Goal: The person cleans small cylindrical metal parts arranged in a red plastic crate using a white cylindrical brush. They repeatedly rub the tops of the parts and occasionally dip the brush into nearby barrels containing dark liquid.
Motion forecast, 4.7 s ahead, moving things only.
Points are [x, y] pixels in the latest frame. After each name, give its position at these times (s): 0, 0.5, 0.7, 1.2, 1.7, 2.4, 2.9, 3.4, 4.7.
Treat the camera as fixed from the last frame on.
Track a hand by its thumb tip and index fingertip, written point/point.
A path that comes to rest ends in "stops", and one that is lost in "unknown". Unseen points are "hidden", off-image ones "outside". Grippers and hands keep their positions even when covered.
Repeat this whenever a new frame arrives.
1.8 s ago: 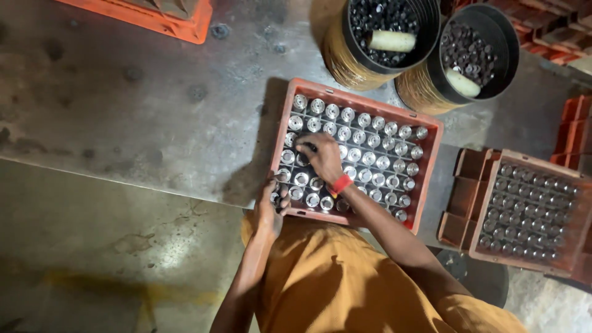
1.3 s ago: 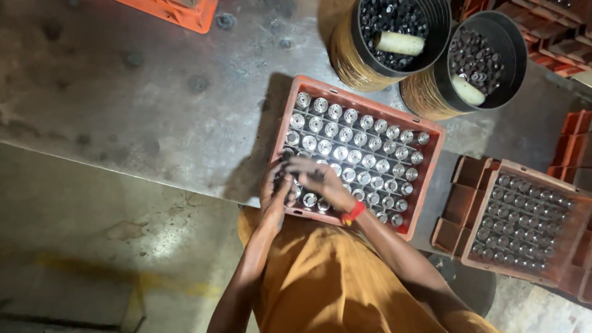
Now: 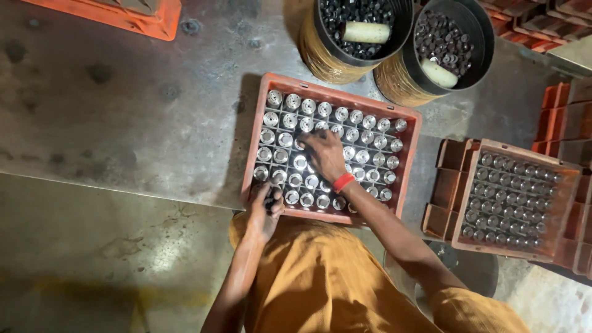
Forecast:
handful of small dark caps: [270, 199] [295, 205] [294, 206] [283, 192] [291, 201] [303, 200] [296, 199] [301, 202] [297, 208]
left hand: [268, 182]/[279, 179] [295, 185]/[300, 200] [291, 185]/[299, 201] [281, 175]/[290, 174] [290, 191]/[295, 186] [304, 187]/[308, 178] [294, 184]/[303, 181] [303, 191]/[307, 187] [299, 196]/[303, 196]
right hand: [304, 148]/[302, 137] [307, 194]/[299, 182] [312, 182]/[312, 178] [314, 140]/[316, 136] [331, 164]/[336, 158] [314, 192]/[312, 186] [339, 143]/[342, 140] [354, 168]/[356, 161] [361, 157]/[361, 153]

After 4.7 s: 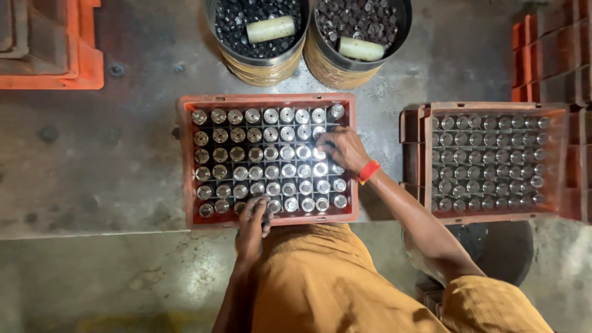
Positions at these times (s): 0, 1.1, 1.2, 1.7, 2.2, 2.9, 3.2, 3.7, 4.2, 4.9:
handful of small dark caps: hidden hidden [341, 21] [371, 28] [276, 194] [268, 197] [260, 195] [243, 200] [207, 202] [225, 193]
left hand: [263, 202]/[269, 201] [270, 250]/[272, 244] [270, 247]/[272, 241] [257, 224]/[261, 218] [271, 182]/[288, 177] [264, 180]/[272, 186] [253, 183]/[260, 187] [237, 183]/[244, 193] [189, 192]/[207, 191] [209, 177]/[226, 187]
right hand: [320, 149]/[320, 145] [333, 15]/[337, 6] [331, 18]/[333, 12] outside [261, 184]/[264, 178] [350, 162]/[353, 155] [352, 165]/[344, 154] [324, 148]/[328, 142] [218, 139]/[220, 133] [229, 141]/[228, 132]

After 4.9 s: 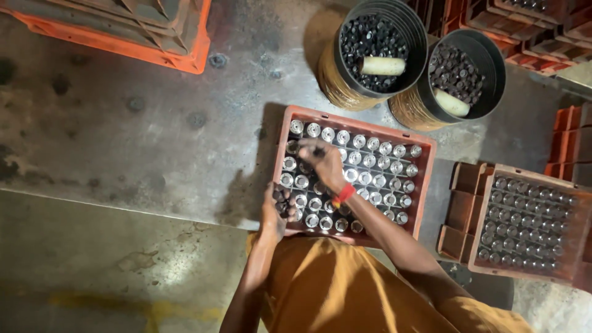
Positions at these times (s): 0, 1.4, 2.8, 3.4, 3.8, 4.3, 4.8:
handful of small dark caps: [281, 201] [283, 189] [286, 190] [293, 194] stops
left hand: [270, 183]/[284, 195] [274, 174]/[287, 184] [286, 176]/[294, 169] [291, 181]/[294, 183] [301, 182]/[305, 175] [297, 184]/[299, 179] [304, 188]/[303, 182]
right hand: [300, 154]/[299, 145] [310, 166]/[310, 157] [316, 137]/[316, 132] [322, 155]/[324, 150] [311, 176]/[306, 167] [326, 130]/[331, 127] [313, 194]/[309, 190]

